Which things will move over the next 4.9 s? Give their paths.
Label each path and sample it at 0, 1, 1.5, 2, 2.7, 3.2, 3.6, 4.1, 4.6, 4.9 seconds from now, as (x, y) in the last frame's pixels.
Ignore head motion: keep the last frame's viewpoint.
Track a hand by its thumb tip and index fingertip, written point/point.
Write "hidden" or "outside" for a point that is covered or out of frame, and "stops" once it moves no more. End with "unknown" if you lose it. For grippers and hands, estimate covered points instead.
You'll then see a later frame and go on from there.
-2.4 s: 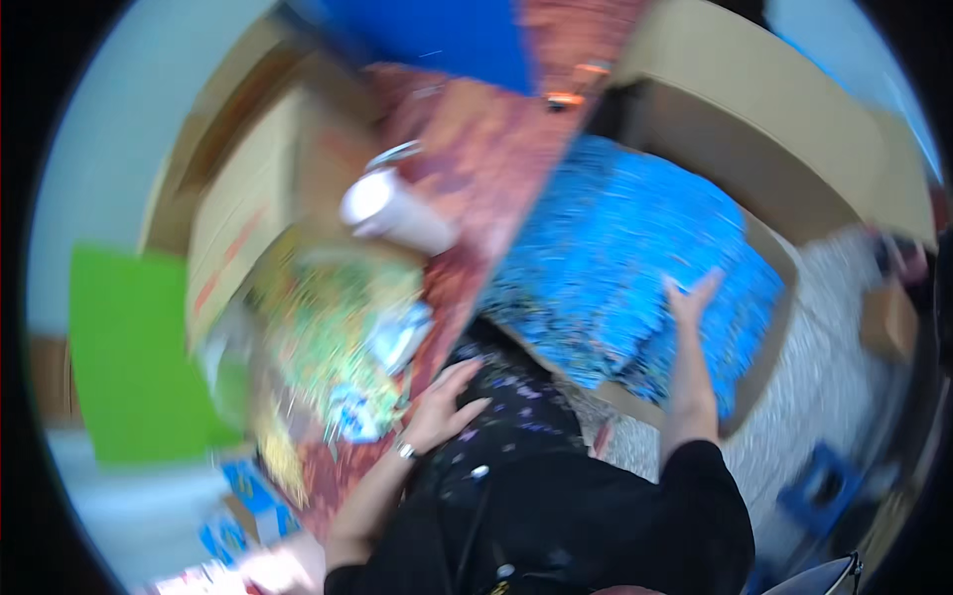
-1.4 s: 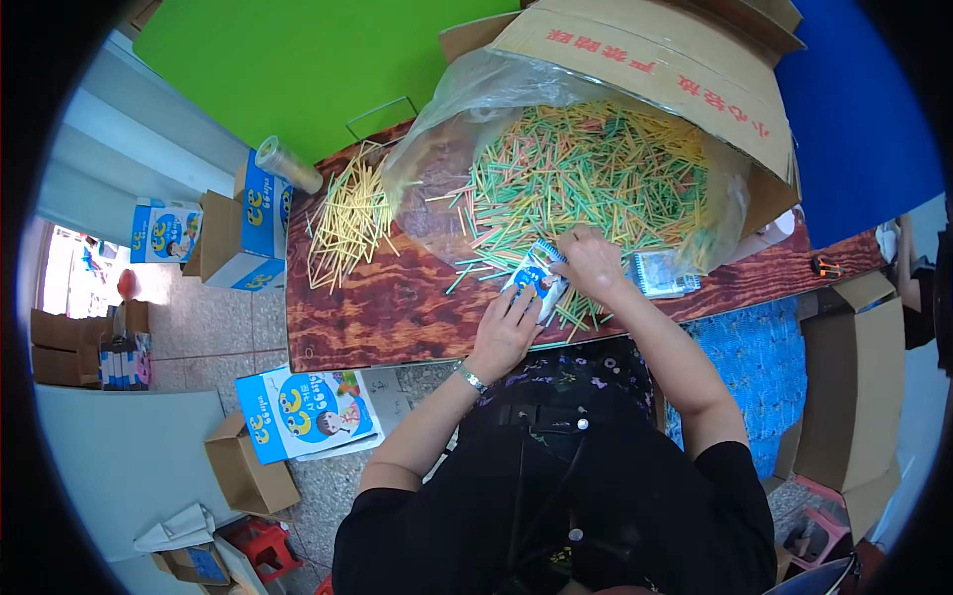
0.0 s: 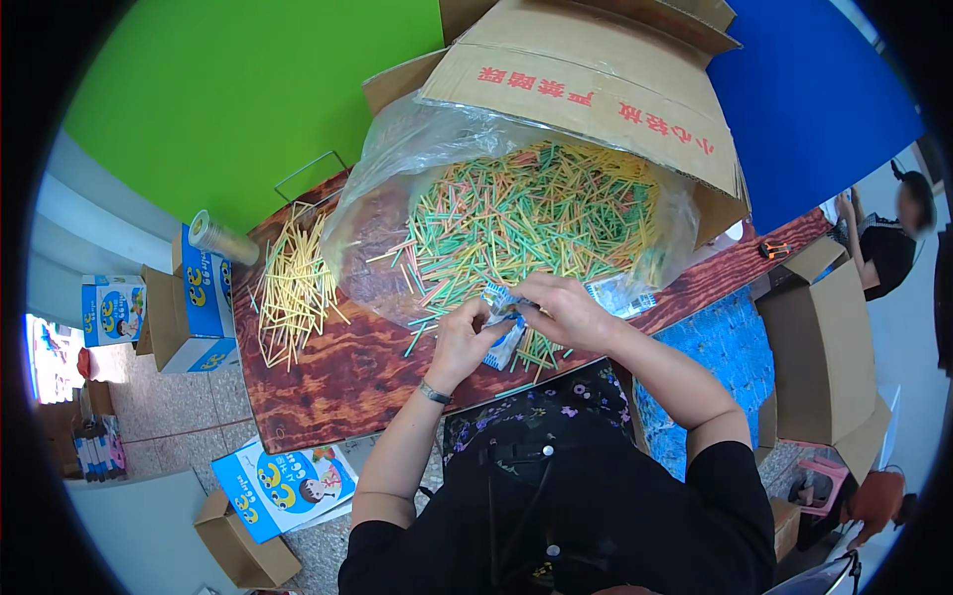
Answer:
blue and white candy pouch: (500, 303) (492, 314) (481, 320) (484, 322) (491, 323) (487, 324) (491, 326) (525, 268) (504, 268) (468, 265)
bunch of yellow and green candy straws: hidden hidden hidden hidden hidden hidden (578, 215) (565, 235) (562, 230) (552, 235)
left hand: (504, 322)/(492, 320) (507, 328)/(484, 331) (491, 332)/(484, 317) (496, 335)/(490, 319) (498, 339)/(491, 323) (497, 337)/(491, 319) (497, 337)/(492, 320) (538, 274)/(538, 247) (511, 281)/(490, 273) (497, 278)/(484, 260)
right hand: (525, 308)/(517, 292) (556, 225)/(572, 221) (570, 195)/(567, 204) (577, 207)/(572, 208) (585, 264)/(581, 231) (585, 227)/(585, 203) (573, 228)/(583, 227) (563, 260)/(546, 242) (559, 258)/(553, 243) (550, 266)/(549, 254)

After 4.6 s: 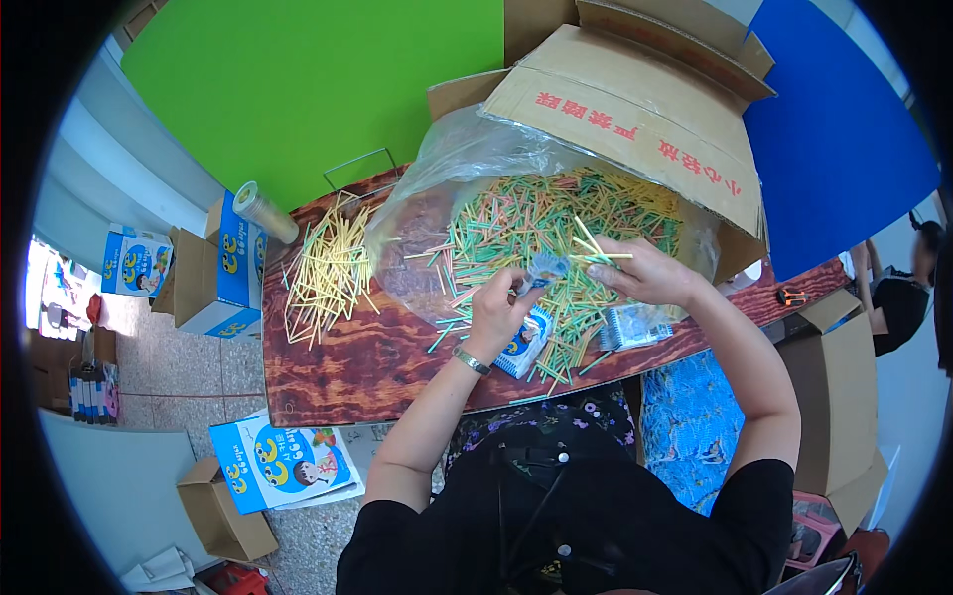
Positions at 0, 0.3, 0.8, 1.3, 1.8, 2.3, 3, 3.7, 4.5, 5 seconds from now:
blue and white candy pouch: (542, 272) (513, 264) (559, 231) (521, 278) (519, 292) (540, 281) (527, 292) (531, 267) (435, 265) (427, 262)
bunch of yellow and green candy straws: (596, 248) (585, 252) (598, 270) hidden hidden hidden hidden hidden hidden hidden
bunch of colorful candy straws: hidden hidden hidden hidden (624, 223) (594, 245) (566, 278) (534, 246) hidden hidden
left hand: (541, 292)/(522, 282) (529, 286)/(520, 268) (561, 242)/(570, 235) (527, 294)/(526, 284) (532, 307)/(527, 300) (553, 299)/(553, 298) (534, 303)/(518, 298) (533, 294)/(528, 283) (430, 278)/(432, 286) (420, 267)/(404, 254)
right hand: (590, 274)/(585, 260) (580, 281)/(581, 270) (578, 271)/(574, 274) (596, 270)/(605, 257) (613, 224)/(612, 230) (583, 237)/(576, 242) (573, 292)/(588, 273) (560, 286)/(549, 242) (532, 314)/(541, 302) (536, 318)/(547, 299)

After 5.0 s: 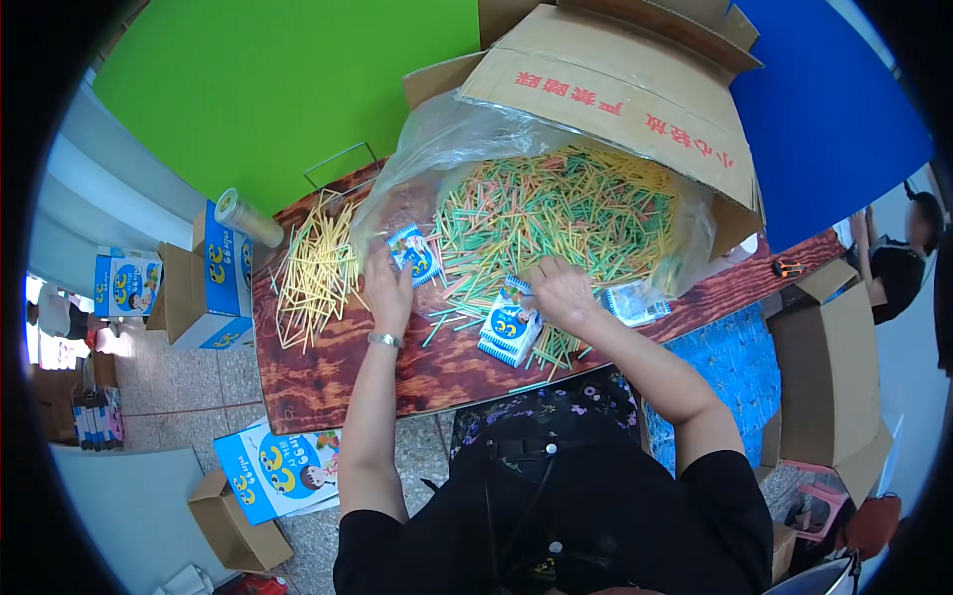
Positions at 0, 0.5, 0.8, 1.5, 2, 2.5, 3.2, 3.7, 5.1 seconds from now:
blue and white candy pouch: (512, 309) (507, 304) (523, 282) (522, 286) (515, 285) (512, 281) (515, 272) stops
bunch of colorful candy straws: hidden hidden hidden hidden hidden hidden (609, 195) (539, 241) (557, 244)
left hand: (406, 261)/(389, 249) (509, 306)/(493, 279) (511, 306)/(500, 273) (516, 300)/(502, 299) (509, 297)/(502, 300) (509, 292)/(504, 292) (511, 284)/(505, 285) (513, 281)/(501, 281) (509, 288)/(499, 282)
right hand: (528, 303)/(538, 282) (540, 294)/(530, 282) (554, 275)/(525, 252) (588, 247)/(574, 228) (625, 225)/(610, 209) (604, 211)/(604, 205) (609, 199)/(616, 194) (558, 253)/(564, 243) (562, 254)/(567, 253)

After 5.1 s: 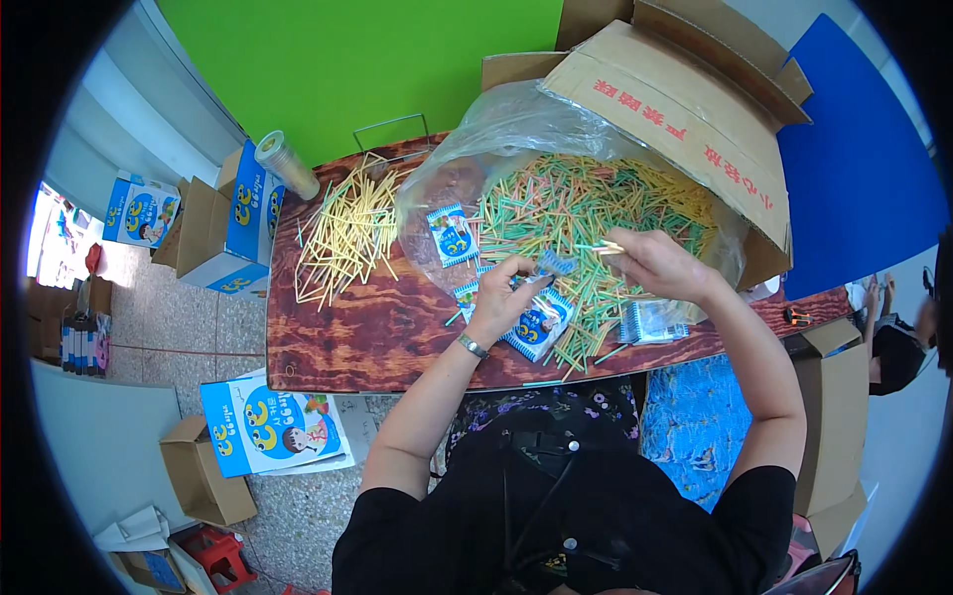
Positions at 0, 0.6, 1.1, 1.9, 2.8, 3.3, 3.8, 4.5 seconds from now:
blue and white candy pouch: (548, 269) (546, 270) (544, 273) (530, 292) (537, 294) (539, 304) (547, 307) (516, 295)
bunch of colorful candy straws: (606, 248) (575, 255) hidden hidden hidden hidden hidden hidden
few candy straws: hidden hidden hidden (609, 235) (577, 282) (549, 289) hidden hidden
left hand: (546, 284)/(538, 276) (533, 279)/(534, 269) (537, 282)/(534, 270) (523, 299)/(530, 285) (526, 299)/(533, 284) (520, 307)/(536, 291) (517, 312)/(531, 296) (513, 301)/(515, 287)
right hand: (609, 259)/(614, 259) (605, 261)/(606, 258) (594, 252)/(592, 231) (612, 242)/(610, 235) (604, 277)/(592, 273) (581, 306)/(563, 289) (592, 266)/(598, 252) (595, 276)/(573, 259)

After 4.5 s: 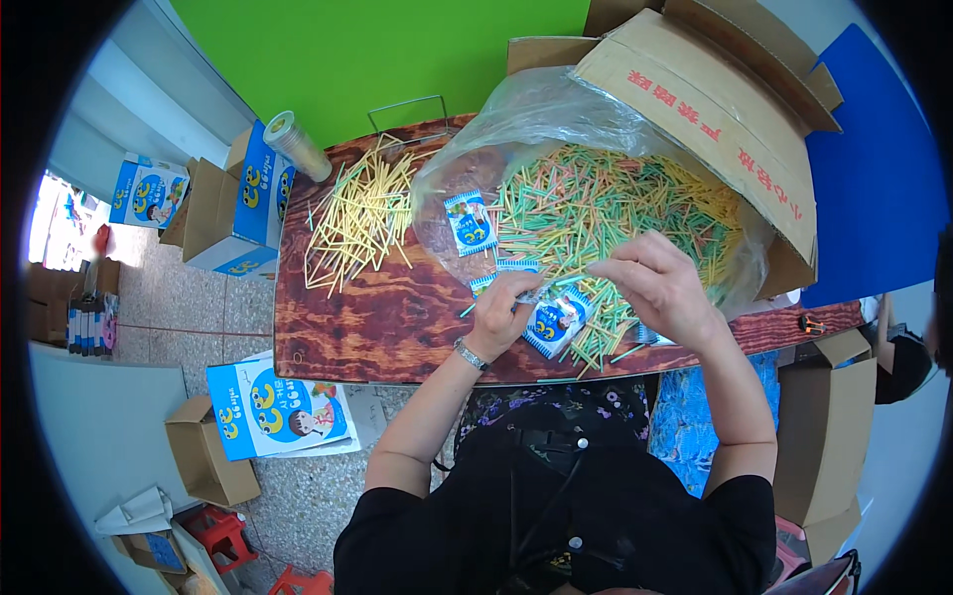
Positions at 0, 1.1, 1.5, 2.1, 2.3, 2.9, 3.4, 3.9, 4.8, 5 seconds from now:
blue and white candy pouch: (536, 292) (471, 227) stops
blue and white candy pouch: (484, 284) (484, 284) (484, 284) (492, 363) (523, 347) (607, 297) (596, 297) (599, 295) (575, 283) (574, 281)
blue and white candy pouch: hidden (483, 281) (551, 287) (488, 267) (496, 282) (609, 298) (610, 274) (615, 272) (573, 249) (573, 249)
left hand: (533, 296)/(535, 282) (467, 231)/(447, 213) (519, 292)/(520, 288) (481, 266)/(479, 263) (482, 283)/(484, 274) (541, 312)/(540, 299) (564, 312)/(548, 312) (574, 314)/(560, 313) (562, 300)/(545, 300) (565, 296)/(546, 295)
right hand: (621, 278)/(600, 260) (509, 285)/(500, 267) (536, 276)/(539, 265) (500, 361)/(504, 351) (518, 340)/(517, 329) (586, 295)/(574, 275) (689, 245)/(688, 235) (689, 232)/(690, 226) (661, 231)/(665, 240) (658, 236)/(658, 247)

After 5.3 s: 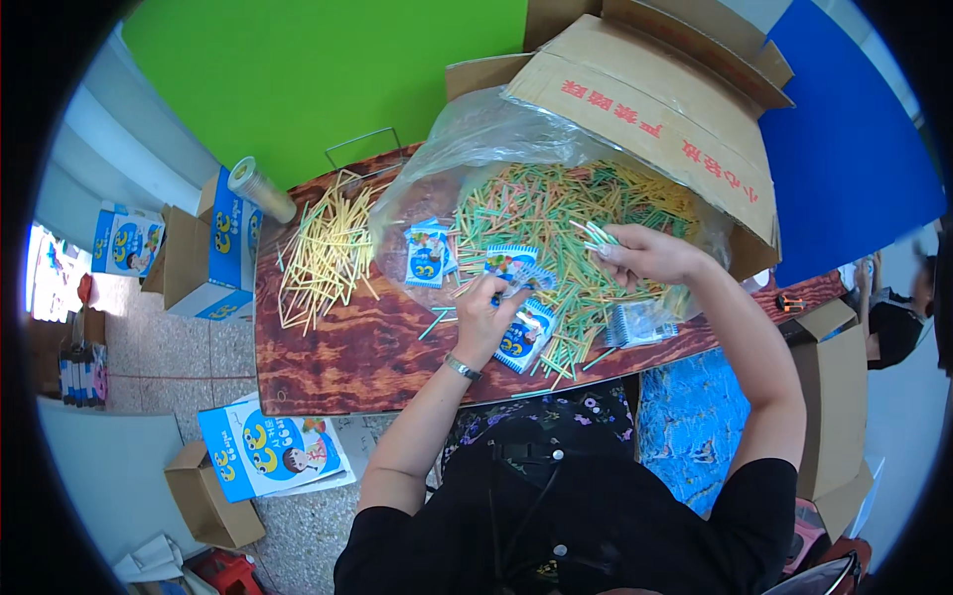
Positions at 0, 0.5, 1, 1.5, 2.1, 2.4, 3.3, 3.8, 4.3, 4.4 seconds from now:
blue and white candy pouch: (529, 278) (523, 275) (524, 268) (489, 274) (445, 251) stops
blue and white candy pouch: (509, 260) (509, 260) (509, 260) (487, 253) (486, 295) (549, 299) (582, 316) (585, 317) (568, 302) (562, 297)
bunch of colorful candy straws: (596, 237) (553, 263) hidden hidden hidden hidden hidden hidden hidden hidden
left hand: (526, 294)/(506, 295) (522, 287)/(504, 287) (532, 288)/(518, 277) (492, 288)/(480, 268) (476, 296)/(449, 259) (531, 312)/(513, 313) (566, 335)/(551, 329) (566, 332)/(555, 327) (559, 320)/(544, 317) (555, 315)/(539, 313)
right hand: (600, 248)/(598, 260) (572, 276)/(584, 262) (564, 284)/(565, 255) (521, 252)/(509, 233) (485, 266)/(488, 255) (558, 301)/(550, 287) (690, 273)/(686, 268) (675, 267)/(677, 262) (670, 248)/(667, 241) (651, 249)/(651, 242)

